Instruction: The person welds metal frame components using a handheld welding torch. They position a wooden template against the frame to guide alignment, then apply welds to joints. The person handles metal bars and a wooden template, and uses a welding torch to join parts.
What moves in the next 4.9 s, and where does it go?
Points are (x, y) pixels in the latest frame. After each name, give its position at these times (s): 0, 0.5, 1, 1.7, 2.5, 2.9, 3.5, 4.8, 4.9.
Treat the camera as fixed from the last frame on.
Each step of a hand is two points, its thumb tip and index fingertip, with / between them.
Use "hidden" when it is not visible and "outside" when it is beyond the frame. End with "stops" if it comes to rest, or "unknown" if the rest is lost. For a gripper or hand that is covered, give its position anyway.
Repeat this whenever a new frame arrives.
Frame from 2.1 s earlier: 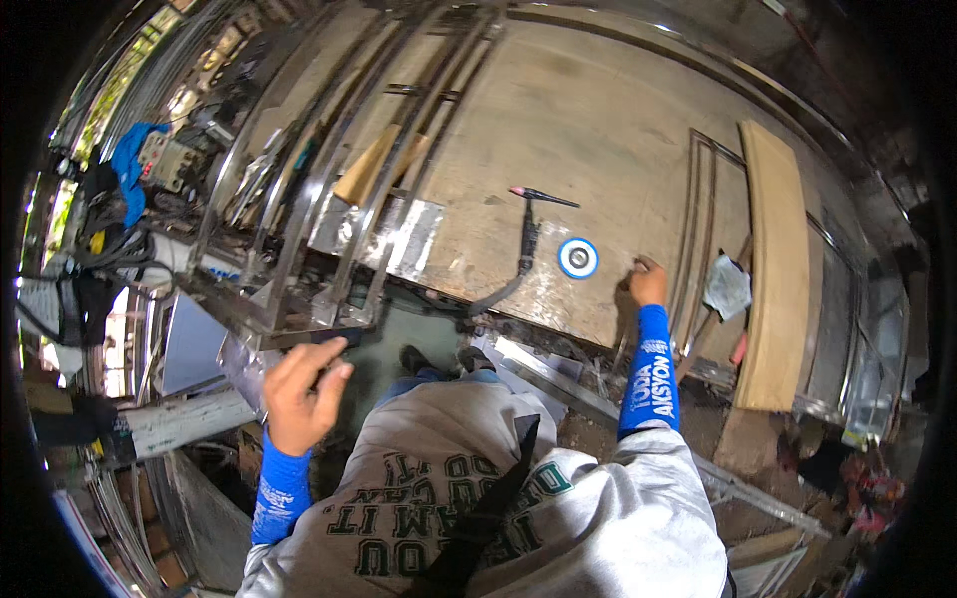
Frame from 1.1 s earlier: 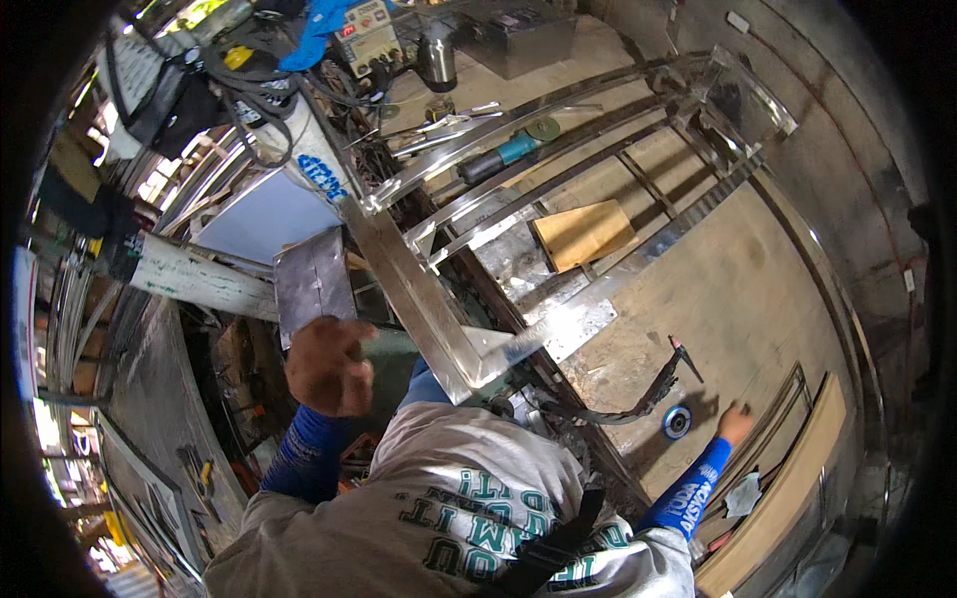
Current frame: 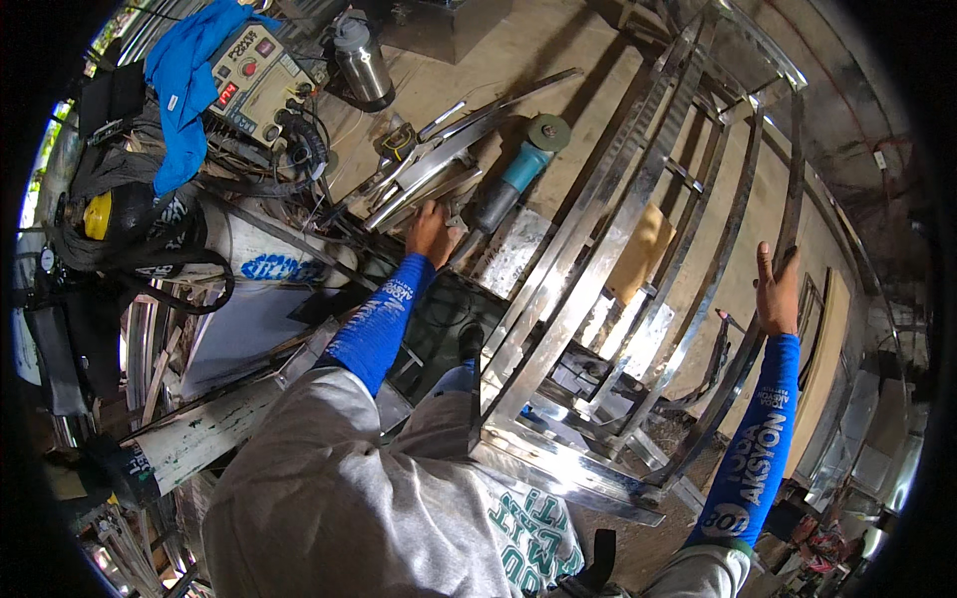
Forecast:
stainless steel tube frame: (658, 269) (657, 268) (663, 261) (654, 240) (657, 236) (644, 248) (644, 252) (616, 190) (616, 186)
small triangular metal plate: (453, 218) (436, 221) (441, 275) (520, 315) (493, 285) (470, 295) (508, 257) (599, 214) (606, 220)
left hand: (453, 227)/(446, 213) (430, 227)/(431, 220) (417, 288)/(416, 285) (498, 326)/(490, 308) (480, 304)/(475, 249) (457, 301)/(462, 291) (491, 249)/(498, 244) (606, 218)/(593, 204) (613, 222)/(597, 209)
right hand: (762, 244)/(788, 245) (770, 240)/(789, 241) (766, 235)/(784, 237) (753, 247)/(779, 238) (750, 249)/(778, 237) (751, 262)/(780, 234) (756, 257)/(779, 233) (716, 218)/(762, 198) (715, 216)/(762, 197)

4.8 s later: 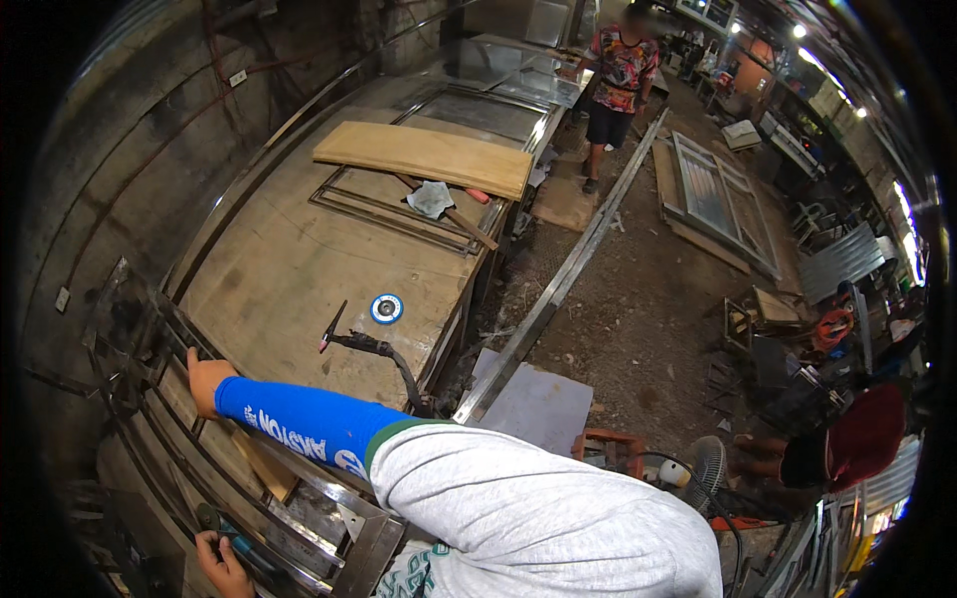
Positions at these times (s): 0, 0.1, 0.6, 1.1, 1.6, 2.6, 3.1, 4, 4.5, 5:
right hand: (216, 405)/(198, 344) (216, 405)/(197, 344) (215, 410)/(197, 346) (210, 409)/(197, 347) (212, 408)/(197, 347) (207, 411)/(199, 350) (214, 406)/(199, 346) (213, 402)/(201, 343) (207, 404)/(201, 347) (214, 377)/(211, 344)

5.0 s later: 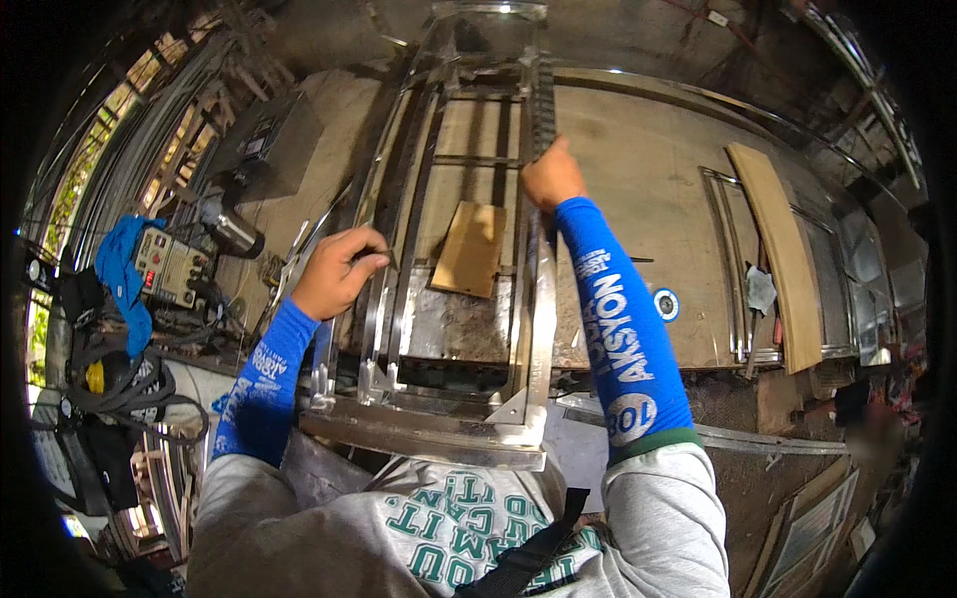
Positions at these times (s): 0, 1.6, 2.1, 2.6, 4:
stainless steel tube frame: (456, 232) (416, 275) (451, 287) (491, 312) (536, 307)
small triangular metal plate: (381, 254) (353, 237) (385, 253) (399, 259) (492, 460)
left hand: (383, 258)/(378, 254) (373, 244)/(372, 238) (374, 261)/(377, 254) (389, 260)/(392, 249) (457, 235)/(460, 230)
right hand: (536, 166)/(561, 147) (527, 150)/(539, 150) (534, 148)/(549, 147) (546, 151)/(564, 144) (486, 468)/(495, 448)

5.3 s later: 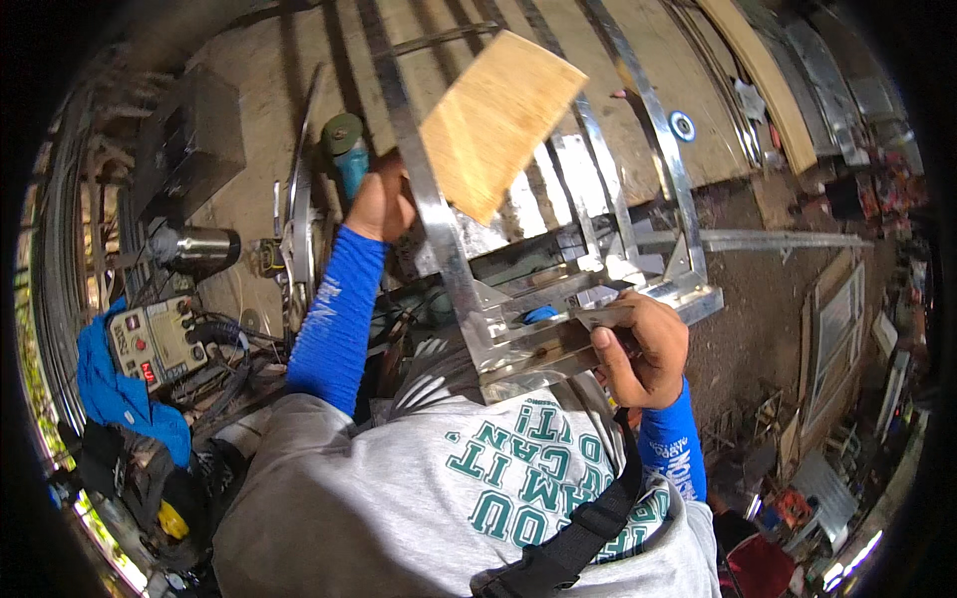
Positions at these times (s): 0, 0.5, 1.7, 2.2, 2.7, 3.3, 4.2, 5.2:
small triangular metal plate: (601, 318) (629, 264) (619, 254) (639, 256) (651, 264) (664, 268) (649, 266) (651, 267)
small rectangular plywood board: (498, 126) (539, 126) (586, 167) (605, 172) (620, 178) (634, 181) (623, 182) (625, 185)
left hand: (402, 151)/(425, 140) (487, 185)/(506, 157) (549, 237)/(550, 212) (215, 154)/(191, 164) (221, 142)/(193, 128) (219, 145)/(182, 133) (221, 147)/(186, 122) (221, 148)/(189, 116)
right hand: (596, 330)/(611, 336) (627, 279)/(635, 286) (620, 272)/(631, 265) (636, 270)/(644, 255) (645, 284)/(655, 266) (665, 291)/(679, 265) (651, 282)/(660, 263) (648, 292)/(651, 266)

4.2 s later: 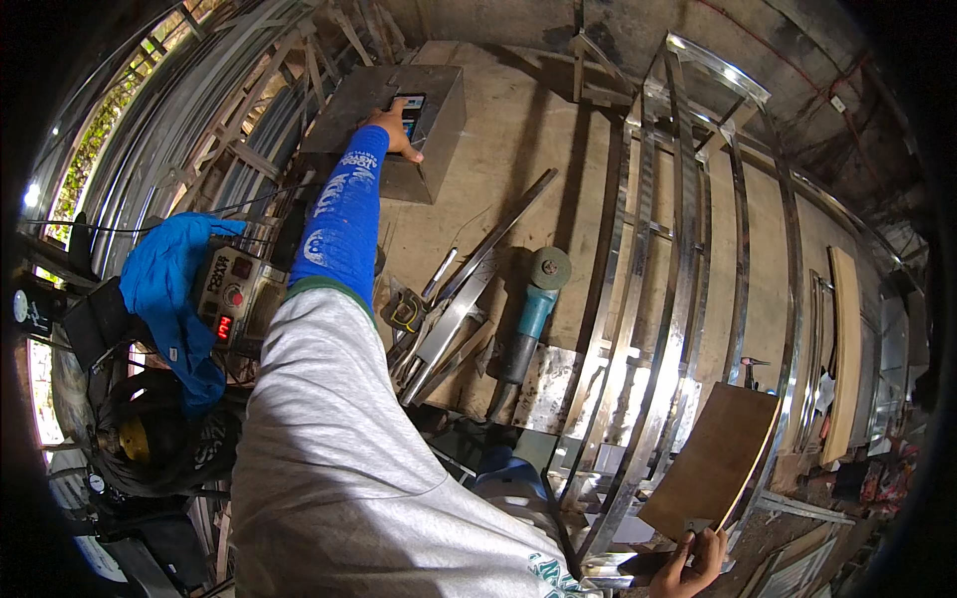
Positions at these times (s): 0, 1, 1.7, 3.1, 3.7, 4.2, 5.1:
stainless steel tube frame: (695, 292) (695, 292) (695, 292) (703, 320) (691, 414) stops
small triangular metal plate: (697, 526) (697, 528) (699, 530) (722, 496) hidden hidden (640, 472)
small rectangular plywood board: (713, 462) (713, 463) (710, 465) (743, 448) (692, 429) (718, 428) (687, 435)
left hand: (417, 159)/(400, 99) (416, 160)/(405, 96) (415, 162)/(411, 97) (629, 403)/(647, 408) (641, 417)/(681, 419) (696, 430)/(707, 420) (635, 445)/(661, 437)
right hand: (691, 536)/(704, 528) (686, 541)/(698, 527) (685, 544)/(697, 529) (718, 520)/(728, 511) (676, 500)/(680, 490) (654, 492)/(658, 479) (673, 503)/(682, 492)

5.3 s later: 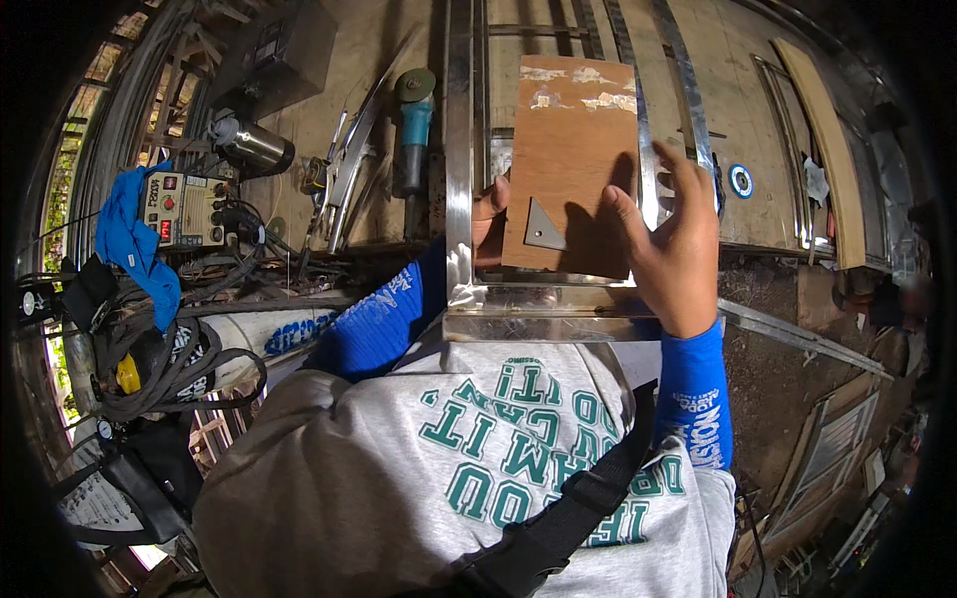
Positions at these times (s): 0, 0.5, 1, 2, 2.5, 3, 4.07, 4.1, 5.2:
small triangular metal plate: (540, 229) (525, 239) (511, 247) (521, 282) (514, 286) (515, 286) (517, 289) (516, 289) (505, 288)
small rectangular plywood board: (573, 164) (553, 167) (539, 175) stops
left hand: (494, 175)/(556, 181) (478, 162)/(547, 177) (484, 253)/(498, 228) (476, 299)/(493, 268) (473, 301)/(496, 265) (477, 304)/(502, 265) (474, 303)/(499, 260) (473, 301)/(498, 258) (467, 308)/(487, 286)
right hand: (617, 197)/(655, 154) (545, 242)/(619, 135) (526, 253)/(587, 140) (528, 280)/(593, 141) (527, 285)/(596, 139) (526, 287)/(593, 143) (527, 288)/(596, 142) (526, 286)/(596, 142) (522, 287)/(607, 143)

